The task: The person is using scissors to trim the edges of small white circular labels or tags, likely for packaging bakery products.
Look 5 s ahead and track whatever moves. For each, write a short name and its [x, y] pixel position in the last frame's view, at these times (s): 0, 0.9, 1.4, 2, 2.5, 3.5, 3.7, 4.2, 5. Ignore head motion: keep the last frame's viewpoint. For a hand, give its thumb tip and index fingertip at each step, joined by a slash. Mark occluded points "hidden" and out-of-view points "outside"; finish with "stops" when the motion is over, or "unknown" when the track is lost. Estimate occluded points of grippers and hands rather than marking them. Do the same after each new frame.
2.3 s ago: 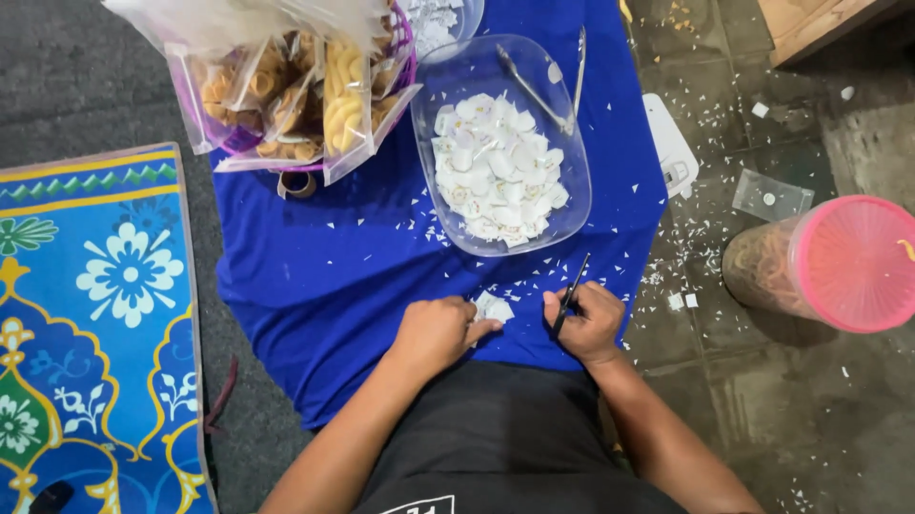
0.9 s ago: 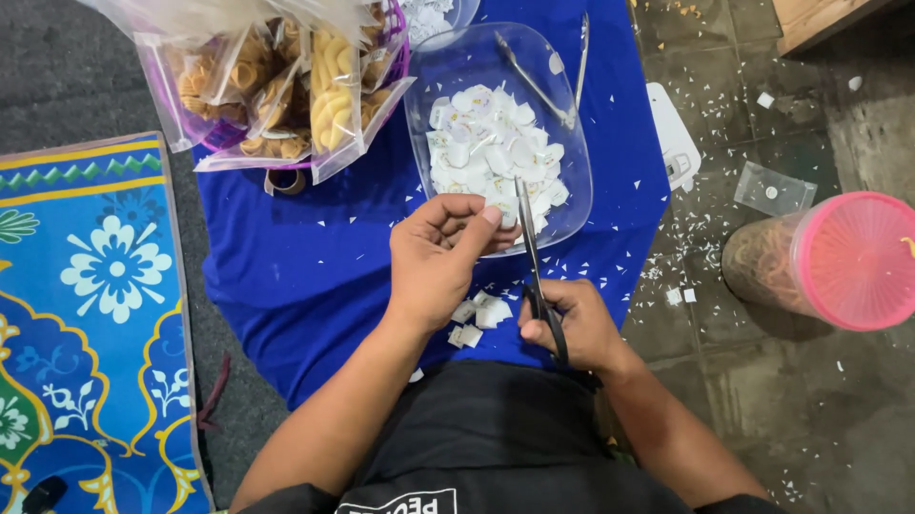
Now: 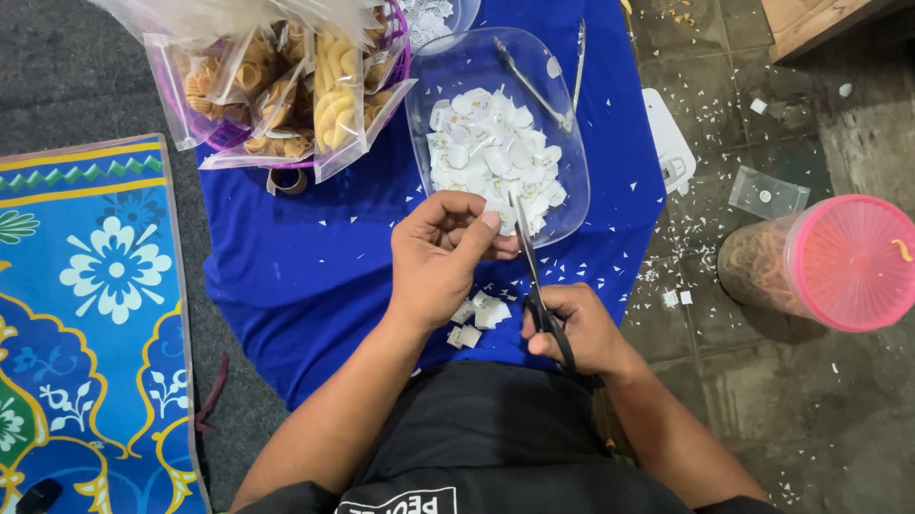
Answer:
left hand: [492, 215]/[492, 214] [495, 217]/[492, 216] [496, 216]/[495, 212] [493, 214]/[491, 187] [488, 212]/[473, 192] [486, 207]/[477, 191] [486, 208]/[482, 188] [496, 217]/[469, 185] [499, 217]/[472, 187]

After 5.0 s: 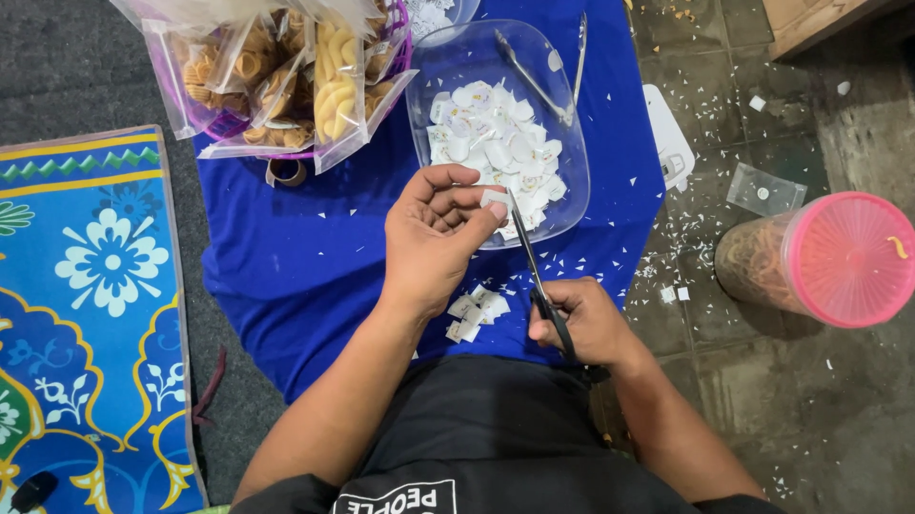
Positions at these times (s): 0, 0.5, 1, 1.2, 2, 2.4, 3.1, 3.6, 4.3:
black-handled scissors: [536, 278] [536, 275] [531, 276] [532, 278] [536, 282] [576, 293] [559, 309] [547, 296] [536, 298]
small white paper label: [415, 354] [415, 354] [415, 354] [415, 354] [415, 354] [415, 354] [452, 297] [486, 245] [493, 240]
left hand: [501, 209]/[474, 179] [492, 198]/[490, 180] [478, 195]/[470, 170] [478, 198]/[474, 175] [486, 206]/[477, 172] [456, 223]/[458, 198] [432, 353]/[431, 348] [484, 242]/[491, 232] [492, 235]/[492, 225]
right hand: [520, 335]/[533, 332] [518, 326]/[535, 328] [519, 327]/[533, 330] [520, 332]/[535, 331] [522, 332]/[540, 333] [539, 312]/[556, 314] [531, 311]/[549, 318] [526, 350]/[537, 333] [531, 370]/[540, 355]

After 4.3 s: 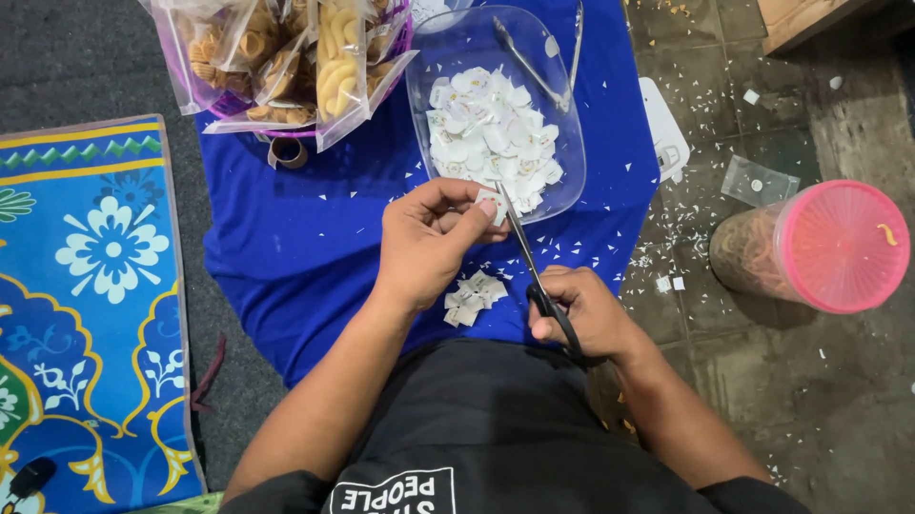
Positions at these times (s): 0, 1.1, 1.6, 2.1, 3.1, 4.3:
small white paper label: [492, 206] [487, 183] [476, 175] [483, 186] [476, 190] [485, 190]
left hand: [491, 205]/[490, 197] [477, 183]/[475, 173] [467, 171]/[475, 177] [477, 179]/[488, 194] [462, 192]/[478, 171] [478, 189]/[466, 177]
right hand: [528, 339]/[538, 329] [515, 314]/[526, 317] [509, 312]/[519, 313] [502, 310]/[517, 312] [504, 311]/[521, 314] [511, 329]/[512, 314]

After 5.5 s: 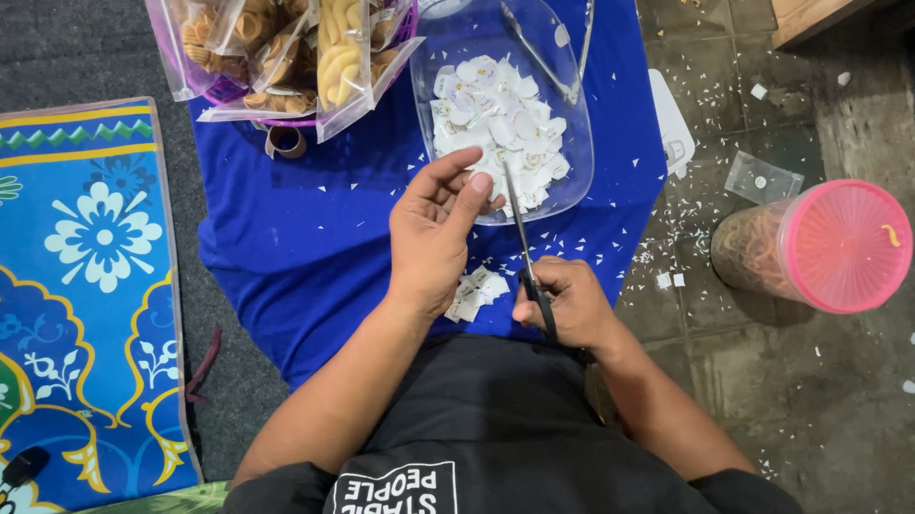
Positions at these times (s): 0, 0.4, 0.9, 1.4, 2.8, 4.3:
black-handled scissors: [528, 260] [575, 233] [633, 226] [544, 225] [588, 247] [583, 267]
small white paper label: [490, 181] [512, 215] [538, 239] [497, 217] [481, 173] hidden
left hand: [482, 176]/[475, 153] [502, 207]/[505, 193] [537, 232]/[531, 213] [505, 220]/[506, 214] [484, 186]/[461, 176] [460, 315]/[466, 299]
right hand: [509, 315]/[524, 313] [527, 282]/[532, 274] [547, 248]/[557, 248] [513, 286]/[530, 268] [544, 286]/[552, 279] [549, 271]/[563, 275]

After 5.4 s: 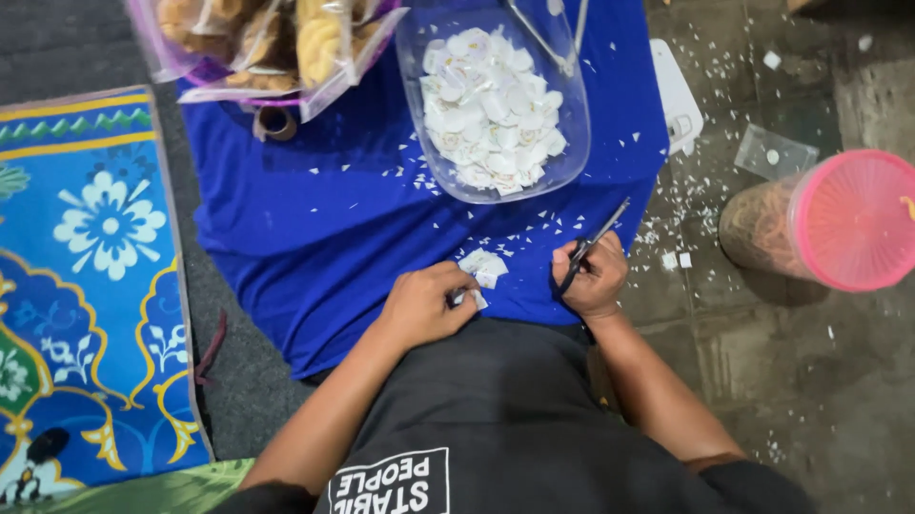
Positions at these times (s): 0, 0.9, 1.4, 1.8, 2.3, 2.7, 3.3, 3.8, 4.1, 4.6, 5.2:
black-handled scissors: [583, 251] [588, 256] [535, 236] [528, 236] [531, 241] [533, 245] [532, 245] [533, 238] [533, 232] [526, 238] [523, 243]
small white paper label: [476, 300] [475, 205] [499, 188] [497, 177] [494, 172] [494, 174] [495, 173] [497, 176] [494, 177] [485, 173] [480, 176]
left hand: [474, 299]/[476, 291] [483, 224]/[472, 192] [501, 191]/[490, 155] [496, 178]/[485, 166] [488, 174]/[483, 159] [488, 176]/[476, 151] [489, 174]/[473, 167] [490, 174]/[480, 163] [489, 181]/[472, 148] [481, 171]/[468, 134] [474, 170]/[447, 138]
right hand: [555, 248]/[563, 255] [553, 257]/[560, 261] [510, 303]/[510, 277] [510, 304]/[520, 289] [520, 304]/[517, 289] [522, 312]/[522, 295] [521, 311]/[522, 296] [516, 297]/[530, 293] [516, 284]/[532, 288] [514, 300]/[528, 297] [513, 301]/[525, 301]

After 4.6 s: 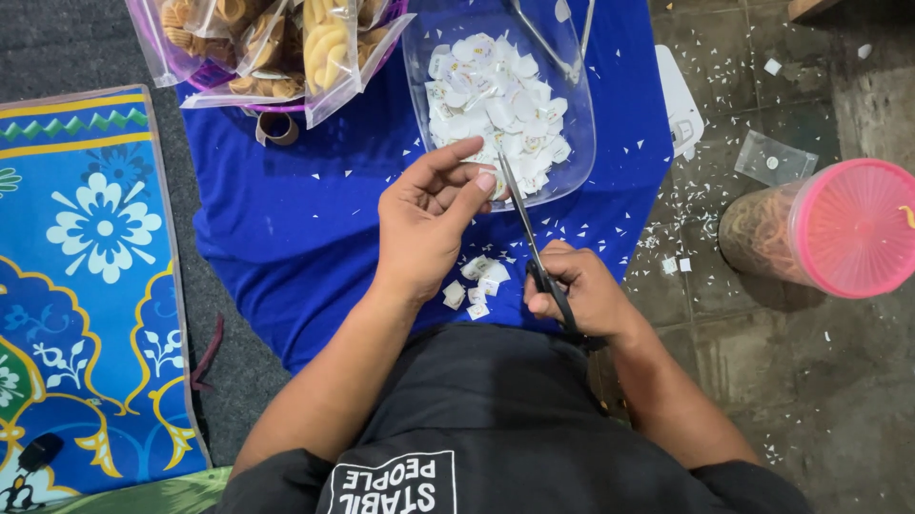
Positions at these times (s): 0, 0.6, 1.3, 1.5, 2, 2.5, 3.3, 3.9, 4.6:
black-handled scissors: [532, 246] [529, 250] [529, 252] [527, 252] [539, 244] [570, 238] [594, 254] [556, 262] [531, 248]
small white paper label: hidden hidden hidden hidden hidden hidden hidden [498, 233] [502, 181]
left hand: [489, 179]/[477, 142] [482, 178]/[454, 145] [482, 178]/[456, 144] [480, 177]/[454, 144] [489, 173]/[473, 159] [481, 129]/[483, 90] [476, 278]/[478, 267] [490, 237]/[480, 211] [500, 187]/[486, 159]
right hand: [519, 309]/[533, 305] [518, 310]/[530, 308] [525, 317]/[519, 305] [519, 317]/[524, 307] [523, 300]/[531, 299] [542, 280]/[548, 287] [557, 261]/[564, 269] [526, 304]/[531, 287] [518, 315]/[512, 296]

